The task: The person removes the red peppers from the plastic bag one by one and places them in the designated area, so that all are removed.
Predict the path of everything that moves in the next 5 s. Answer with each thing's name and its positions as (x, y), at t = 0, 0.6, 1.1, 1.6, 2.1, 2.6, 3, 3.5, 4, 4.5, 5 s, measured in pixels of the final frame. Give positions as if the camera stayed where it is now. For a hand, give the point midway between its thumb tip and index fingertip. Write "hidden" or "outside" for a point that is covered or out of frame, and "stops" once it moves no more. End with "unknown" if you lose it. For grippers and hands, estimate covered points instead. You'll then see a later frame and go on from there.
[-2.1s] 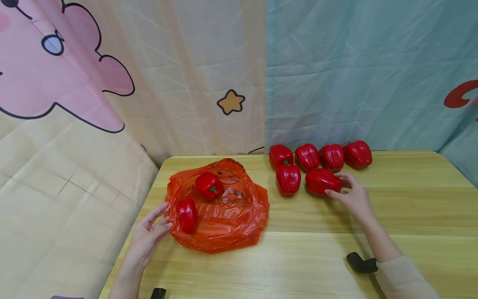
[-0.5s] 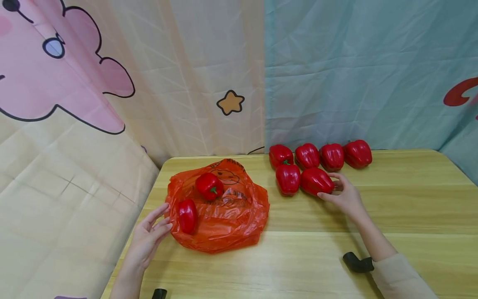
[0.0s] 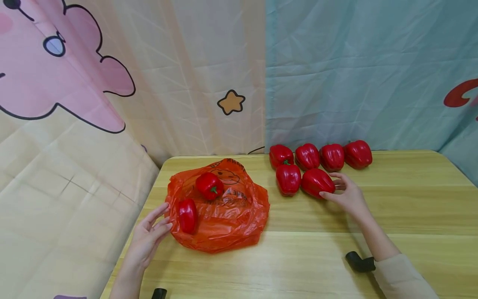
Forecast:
right hand: (326, 183) (328, 178) (312, 167) (266, 169) (221, 179) (194, 192) (188, 198) (184, 203) (183, 206) (184, 209) (186, 213)

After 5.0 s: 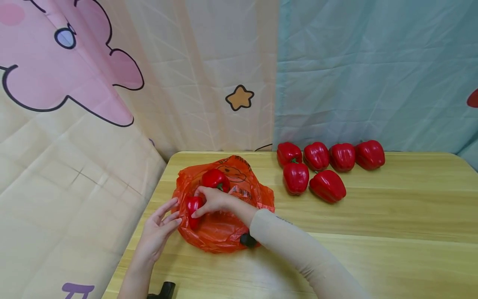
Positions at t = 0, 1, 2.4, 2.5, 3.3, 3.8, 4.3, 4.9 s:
red bell pepper: (195, 212) (197, 210) (207, 196) (208, 194) (225, 179) (240, 173) (257, 168) (280, 165)
right hand: (191, 209) (198, 206) (211, 188) (213, 187) (229, 170) (245, 164) (263, 159) (286, 156)

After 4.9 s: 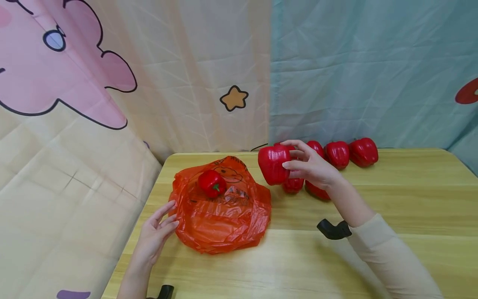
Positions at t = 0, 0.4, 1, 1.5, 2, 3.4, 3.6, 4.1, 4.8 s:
red bell pepper: (276, 164) (295, 162) (326, 163) (345, 169) (357, 176) (357, 186) (356, 183) (352, 180) (352, 180)
right hand: (282, 155) (301, 152) (335, 154) (355, 159) (369, 168) (369, 177) (369, 175) (364, 171) (366, 169)

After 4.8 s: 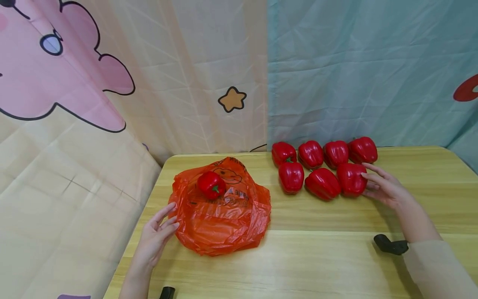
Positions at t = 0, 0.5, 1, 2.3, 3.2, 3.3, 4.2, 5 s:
right hand: (365, 169) (373, 165) (374, 153) (267, 150) (219, 168) (216, 169) (206, 180) (205, 181)

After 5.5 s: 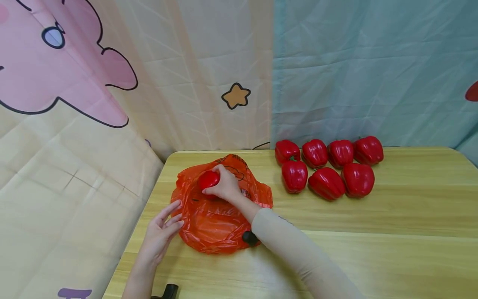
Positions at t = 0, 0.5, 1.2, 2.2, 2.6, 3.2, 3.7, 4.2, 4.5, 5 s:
red bell pepper: (210, 181) (209, 184) (215, 187) (235, 181) (246, 177) (273, 168) (301, 164) (333, 160) (352, 159) (381, 161)
right hand: (206, 181) (204, 183) (212, 186) (235, 178) (248, 174) (277, 164) (305, 160) (340, 156) (358, 156) (390, 156)

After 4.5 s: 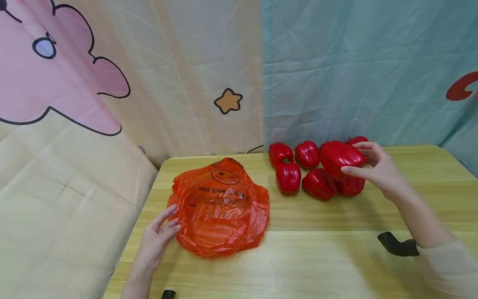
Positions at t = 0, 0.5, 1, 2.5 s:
red bell pepper: (342, 159) (370, 160) (384, 166) (383, 177)
right hand: (348, 156) (378, 155) (394, 161) (389, 174)

